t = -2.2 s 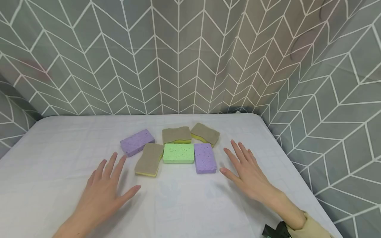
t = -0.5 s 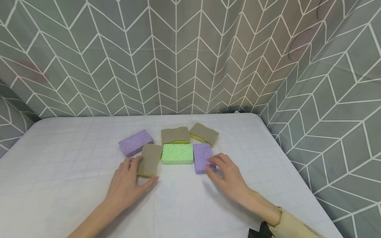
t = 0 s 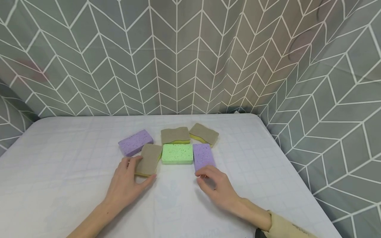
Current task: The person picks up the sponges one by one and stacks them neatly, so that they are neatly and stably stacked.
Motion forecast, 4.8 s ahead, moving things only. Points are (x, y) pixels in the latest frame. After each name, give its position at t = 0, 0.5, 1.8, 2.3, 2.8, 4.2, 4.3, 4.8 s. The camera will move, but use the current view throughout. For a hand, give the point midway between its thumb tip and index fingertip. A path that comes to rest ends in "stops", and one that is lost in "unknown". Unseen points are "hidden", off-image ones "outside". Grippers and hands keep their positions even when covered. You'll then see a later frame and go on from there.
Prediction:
gray and yellow scrub sponge: (149, 161) (147, 160) (145, 159) (148, 162) (159, 173) (175, 186) stops
left hand: (145, 168) (142, 168) (134, 166) (136, 169) (146, 178) (161, 191) stops

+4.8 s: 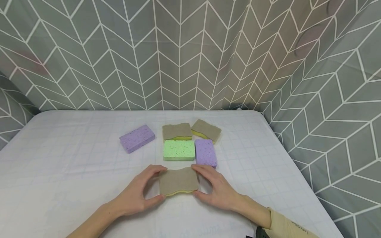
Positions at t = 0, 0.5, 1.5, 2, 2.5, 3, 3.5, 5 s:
right hand: (192, 182) (193, 181) (193, 181) (200, 174) (205, 173) (210, 168) (214, 160) (215, 161)

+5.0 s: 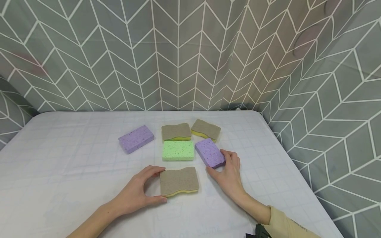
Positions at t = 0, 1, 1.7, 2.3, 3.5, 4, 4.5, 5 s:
gray and yellow scrub sponge: (179, 181) (179, 181) (180, 181) (180, 181) (179, 183) (179, 184) (179, 188) (179, 191)
purple sponge: (210, 153) (210, 152) (210, 150) (205, 152) (192, 166) (190, 169) (187, 174) (184, 177)
right hand: (214, 161) (215, 159) (214, 158) (211, 159) (202, 170) (200, 173) (197, 175) (194, 176)

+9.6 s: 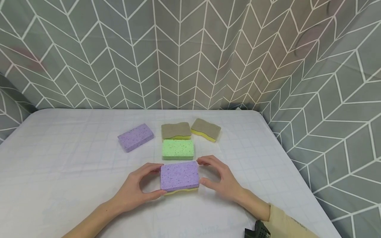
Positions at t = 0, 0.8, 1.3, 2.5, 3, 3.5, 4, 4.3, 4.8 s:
right hand: (197, 171) (216, 134) stops

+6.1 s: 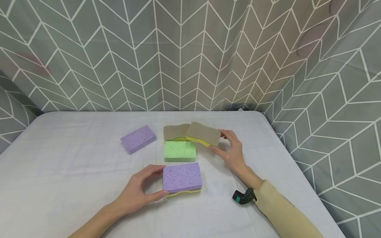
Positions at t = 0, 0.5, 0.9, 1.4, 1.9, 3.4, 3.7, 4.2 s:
purple sponge: (182, 178) (182, 179) (182, 178) (182, 184) (182, 188) stops
gray and yellow scrub sponge: (203, 135) (198, 144) (194, 157) (186, 166) (183, 172) stops
right hand: (213, 140) (208, 149) (206, 161) (198, 169) (196, 172) (194, 172) (203, 156) (198, 146)

